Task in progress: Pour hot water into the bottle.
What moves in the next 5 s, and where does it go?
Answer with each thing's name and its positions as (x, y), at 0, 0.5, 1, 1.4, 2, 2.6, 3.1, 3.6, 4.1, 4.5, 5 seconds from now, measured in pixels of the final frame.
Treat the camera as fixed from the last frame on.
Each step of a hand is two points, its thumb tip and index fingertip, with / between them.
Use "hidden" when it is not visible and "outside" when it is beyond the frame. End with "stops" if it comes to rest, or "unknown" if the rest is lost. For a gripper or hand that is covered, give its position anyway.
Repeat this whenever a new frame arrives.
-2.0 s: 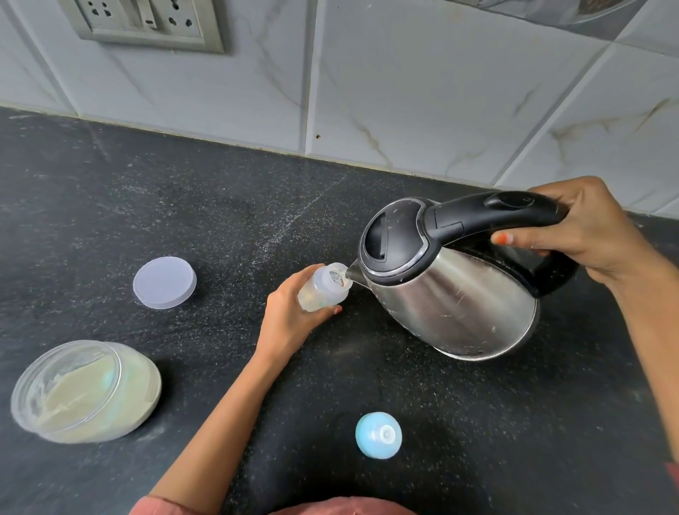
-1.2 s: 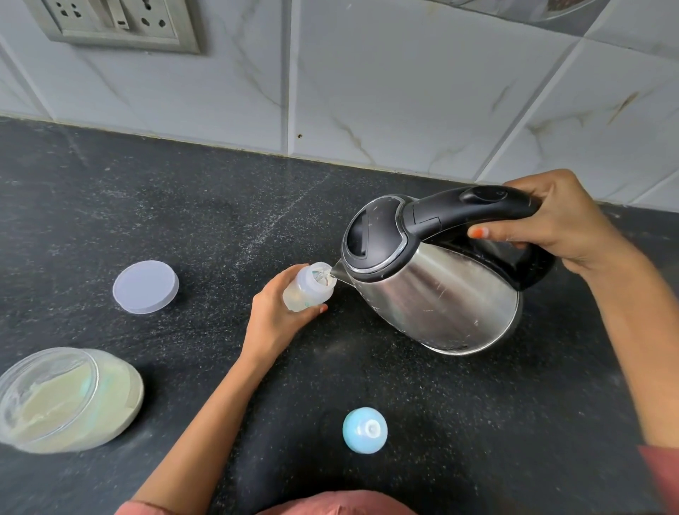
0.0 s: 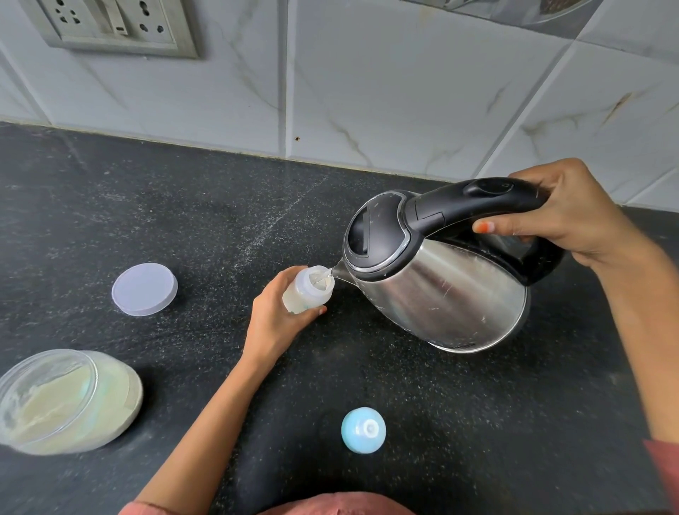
right hand: (483, 229)/(484, 213) (489, 229)/(476, 203) (488, 226)/(477, 197) (489, 231)/(478, 195) (494, 223)/(481, 193) (493, 224)/(476, 192) (494, 221)/(479, 190) (496, 221)/(485, 197) (496, 217)/(480, 186) (495, 217)/(481, 188) (494, 221)/(477, 192)

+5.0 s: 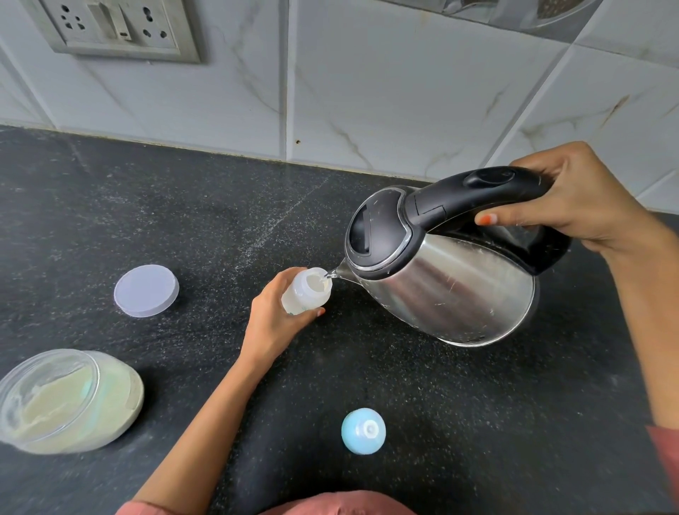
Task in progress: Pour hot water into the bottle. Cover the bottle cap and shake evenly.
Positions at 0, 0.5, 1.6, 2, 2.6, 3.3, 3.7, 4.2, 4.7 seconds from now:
steel electric kettle: (447, 263) (441, 268) (468, 259) (461, 252) (468, 252) stops
translucent baby bottle: (306, 292) (308, 292) (327, 298) (336, 296) (342, 294) (324, 350) (305, 391) (292, 400) (277, 407)
blue bottle cap with clear dome: (363, 430) (363, 430) (363, 430) (363, 430) (363, 430) (363, 430) (363, 430) (366, 425) (315, 393)
left hand: (322, 312)/(307, 270) (327, 310)/(311, 269) (345, 315)/(328, 269) (353, 317)/(335, 269) (360, 315)/(340, 268) (342, 372)/(323, 320) (321, 414)/(307, 368) (306, 428)/(298, 377) (300, 433)/(292, 376)
right hand: (491, 221)/(475, 193) (479, 236)/(478, 205) (550, 233)/(550, 233) (547, 227)/(545, 233) (561, 236)/(543, 226) (525, 295)/(536, 280) (370, 412)/(374, 382) (351, 443)/(361, 390) (287, 420)/(310, 351)

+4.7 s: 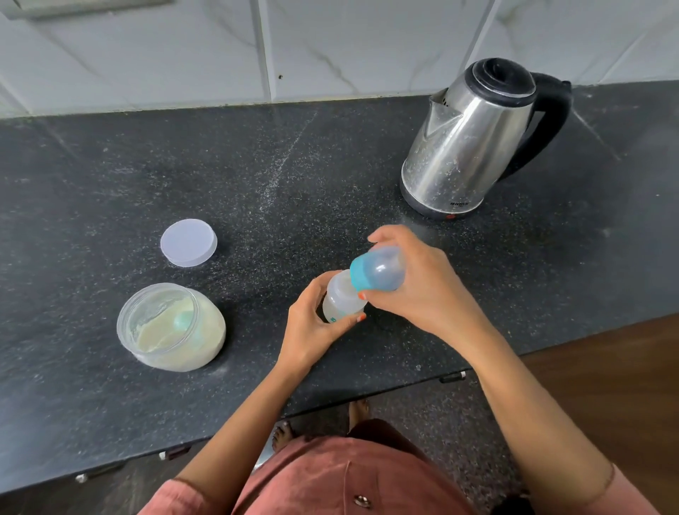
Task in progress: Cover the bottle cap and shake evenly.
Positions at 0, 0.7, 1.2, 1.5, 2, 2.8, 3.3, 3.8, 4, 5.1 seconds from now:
blue bottle cap with clear dome: (378, 270) (348, 279) stops
right hand: (360, 295)/(365, 238) (350, 301)/(339, 246) (347, 322)/(342, 255) (341, 311)/(353, 265) (335, 310)/(348, 265) (346, 320)/(341, 260) (344, 315)/(340, 258) (339, 314)/(338, 265) (342, 312)/(342, 265) (331, 303)/(348, 268)

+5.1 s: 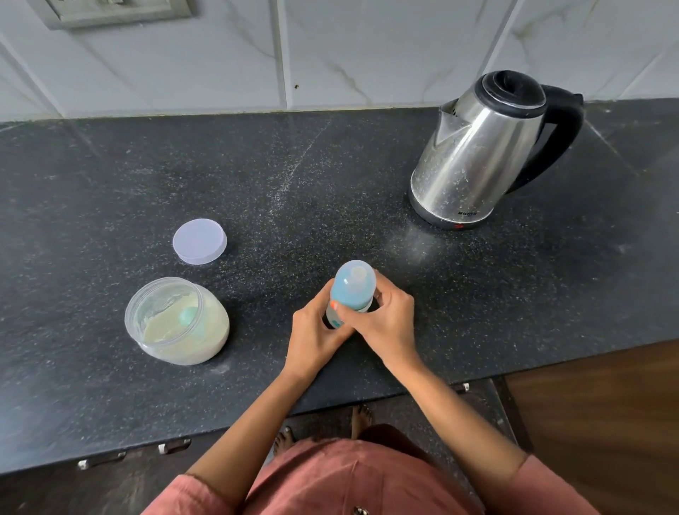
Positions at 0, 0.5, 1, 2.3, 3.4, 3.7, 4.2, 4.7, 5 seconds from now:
translucent baby bottle: (346, 309) (350, 309) (371, 292) (372, 314) (371, 310) (363, 324) (389, 284) (372, 305) (394, 280)
blue bottle cap with clear dome: (353, 285) (356, 284) (400, 250) (392, 258) (400, 254) (387, 268) (433, 244) (407, 249) (444, 244)
left hand: (360, 315)/(350, 275) (358, 317)/(353, 277) (327, 312)/(313, 270) (316, 285)/(304, 255) stops
right hand: (333, 304)/(352, 271) (332, 316)/(353, 271) (365, 280)/(373, 271) (371, 308)/(369, 286) (378, 292)/(369, 279) (365, 312)/(360, 296) (405, 264)/(395, 253) (376, 287)/(373, 272) (401, 264)/(397, 251)

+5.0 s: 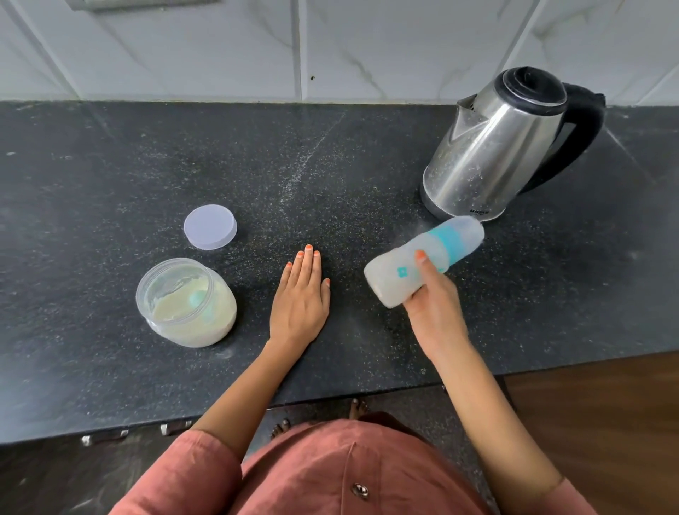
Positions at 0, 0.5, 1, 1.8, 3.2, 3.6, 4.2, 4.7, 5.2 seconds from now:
translucent baby bottle: (404, 272) (368, 321) (402, 287) (410, 273) (409, 271) (415, 266) (381, 307) (411, 266) (376, 302)
blue bottle cap with clear dome: (457, 238) (390, 264) (451, 250) (463, 245) (460, 238) (468, 243) (407, 248) (460, 234) (407, 245)
right hand: (413, 256)/(409, 243) (368, 309)/(362, 291) (417, 267)/(410, 255) (421, 256)/(415, 246) (421, 256)/(416, 243) (424, 251)/(421, 241) (382, 291)/(375, 274) (422, 250)/(417, 241) (380, 287)/(375, 272)

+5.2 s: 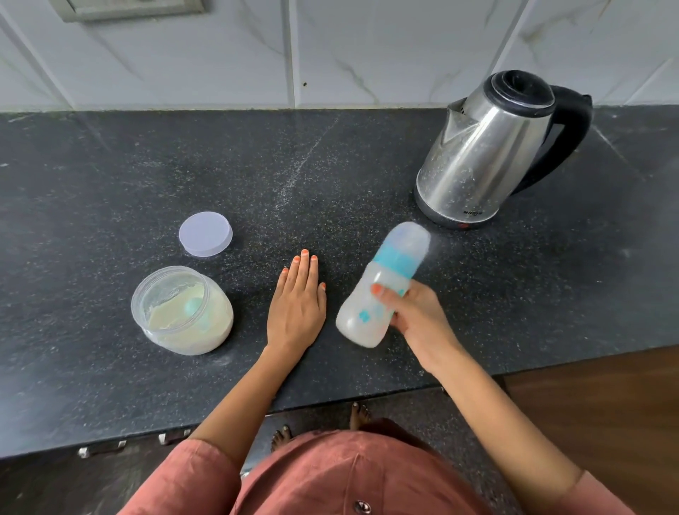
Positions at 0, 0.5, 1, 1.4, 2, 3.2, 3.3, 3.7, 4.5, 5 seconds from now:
translucent baby bottle: (372, 307) (377, 313) (407, 271) (397, 277) (390, 302) (405, 283) (401, 285) (387, 298) (366, 325) (384, 298)
blue bottle cap with clear dome: (402, 250) (408, 255) (460, 246) (449, 244) (428, 252) (453, 249) (448, 248) (429, 252) (391, 270) (421, 249)
right hand: (376, 291)/(371, 277) (381, 295)/(375, 281) (416, 255)/(415, 245) (405, 262)/(404, 251) (398, 281)/(393, 270) (420, 263)/(415, 255) (410, 265)/(408, 259) (396, 279)/(392, 270) (363, 309)/(366, 299) (388, 279)/(388, 267)

